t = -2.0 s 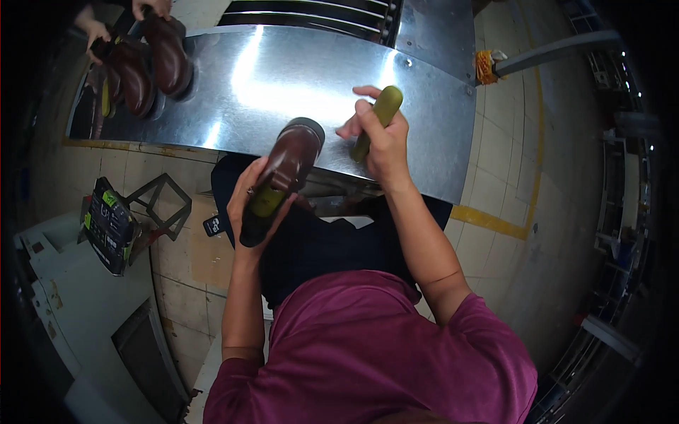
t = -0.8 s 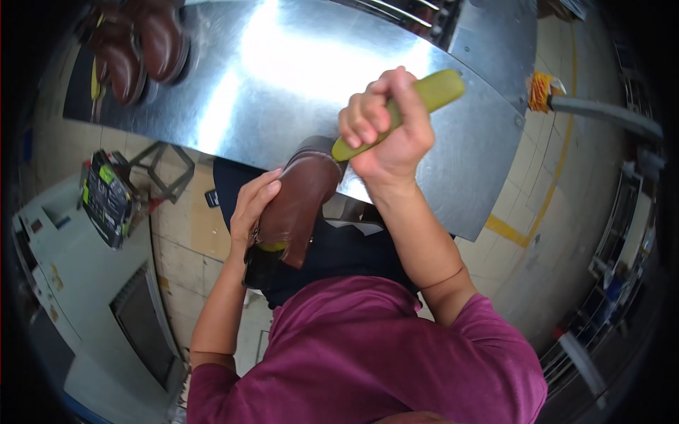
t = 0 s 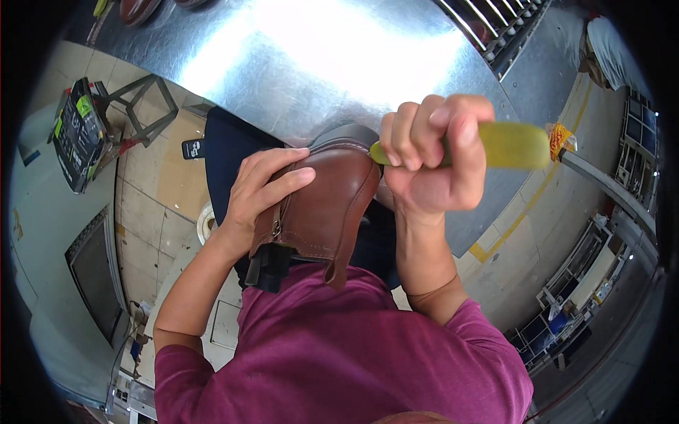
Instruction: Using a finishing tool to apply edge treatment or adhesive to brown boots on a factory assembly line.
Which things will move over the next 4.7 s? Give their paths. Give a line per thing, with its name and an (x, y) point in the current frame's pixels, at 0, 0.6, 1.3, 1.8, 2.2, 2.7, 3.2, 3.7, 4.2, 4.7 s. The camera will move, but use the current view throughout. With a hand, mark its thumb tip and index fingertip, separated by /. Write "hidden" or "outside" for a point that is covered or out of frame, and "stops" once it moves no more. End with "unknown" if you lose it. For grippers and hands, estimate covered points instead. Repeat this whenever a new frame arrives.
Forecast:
brown leather ankle boot: (324, 204) (327, 200) (313, 185) (298, 194) (284, 153) (299, 147) (379, 133) (383, 139) (387, 140) (395, 137)
olive-green finishing tool: (458, 148) (452, 128) (475, 147) (464, 132) (464, 150) (441, 101) (497, 152) (474, 152) stops
left hand: (297, 193)/(314, 171) (298, 193)/(317, 169) (301, 193)/(304, 158) (300, 202)/(295, 156) (287, 188)/(268, 131) (311, 169)/(295, 133) (370, 109)/(368, 99) (369, 107)/(370, 104) (374, 113)/(373, 108) (388, 111)/(383, 110)
right hand: (476, 127)/(443, 127) (479, 92)/(444, 103) (501, 112)/(475, 113) (423, 103)/(399, 111) (496, 117)/(472, 116) (466, 65)/(440, 70) (512, 132)/(499, 106) (489, 129)/(473, 112) (481, 129)/(470, 115) (485, 124)/(481, 109)

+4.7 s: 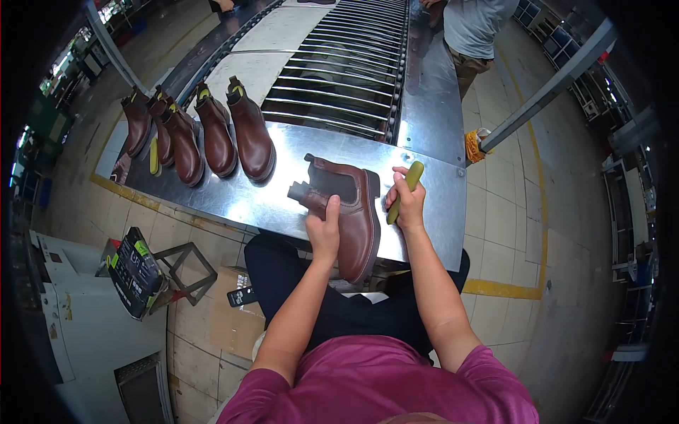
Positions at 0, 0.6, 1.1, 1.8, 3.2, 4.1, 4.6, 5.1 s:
brown leather ankle boot: (348, 212) (348, 213) (349, 216) (340, 204) (327, 235) (340, 233) (338, 237) (326, 223)
olive-green finishing tool: (405, 192) (405, 190) (406, 191) (404, 187) (399, 193) (400, 196) (379, 186) (333, 158)
left hand: (334, 198)/(337, 203) (336, 196)/(338, 201) (335, 196)/(337, 201) (341, 179)/(324, 175) (309, 234)/(322, 217) (319, 233)/(336, 215) (325, 238)/(337, 223) (329, 247)/(343, 229)
right hand: (396, 175)/(393, 170) (398, 171)/(394, 169) (399, 171)/(395, 171) (395, 173)/(392, 170) (390, 179)/(385, 175) (396, 171)/(382, 174) (365, 166)/(361, 170) (310, 148)/(317, 152)

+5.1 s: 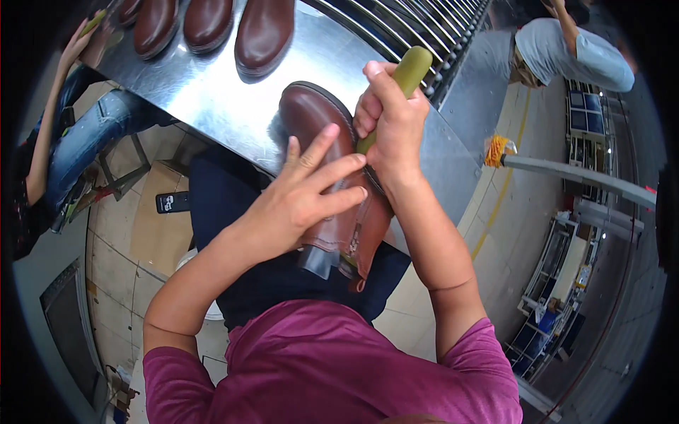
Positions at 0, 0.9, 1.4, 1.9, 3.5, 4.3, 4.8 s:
brown leather ankle boot: (334, 175) (345, 161) (353, 167) (383, 161) (363, 115) (361, 90) (383, 175)
olive-green finishing tool: (395, 98) (434, 25) (466, 193) (418, 216) (373, 208) (379, 204) (421, 159)
left hand: (326, 209)/(356, 194) (345, 185)/(370, 165) (397, 155)/(382, 89) (415, 148)/(373, 83) (339, 50)/(376, 41) (397, 142)/(350, 47) (397, 214)/(392, 173)
right hand: (372, 66)/(372, 73) outside (480, 183)/(480, 156) (449, 203)/(443, 196) (357, 205)/(398, 159) (376, 194)/(381, 152) (424, 158)/(424, 139)

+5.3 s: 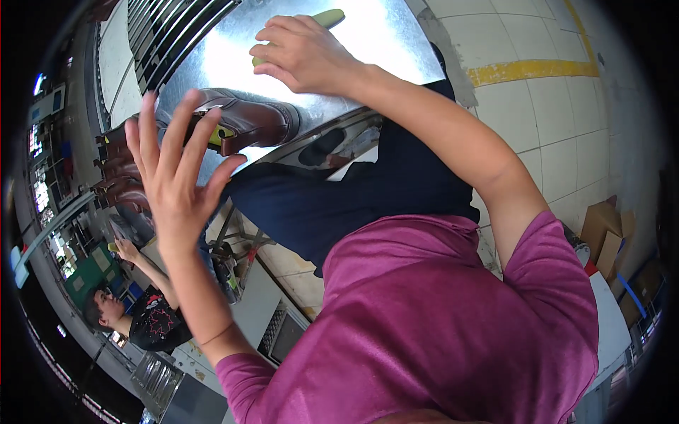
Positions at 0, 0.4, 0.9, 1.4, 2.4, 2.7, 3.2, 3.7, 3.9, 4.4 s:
brown leather ankle boot: (242, 120) (244, 126) (238, 127) (210, 136) (151, 151) (153, 138) (143, 142) (145, 120) (141, 125) (127, 113)
olive-green finishing tool: (300, 37) (283, 47) stops
left hand: (238, 158)/(216, 114) (244, 156)/(244, 116) (238, 152)/(253, 132) (248, 164)/(223, 161) (186, 148)/(128, 142) (187, 140)/(130, 130) (168, 137)/(121, 134) (157, 123)/(128, 119) (152, 123)/(128, 125) (162, 129)/(114, 122)
right hand: (262, 80)/(258, 56) (248, 162)/(232, 105) (250, 164)/(232, 112) (257, 175)/(233, 125) (177, 134)/(130, 119) (176, 128)/(144, 108) (159, 124)/(137, 103) (185, 102)/(136, 96) (177, 108)/(132, 99) (140, 65)/(105, 52)

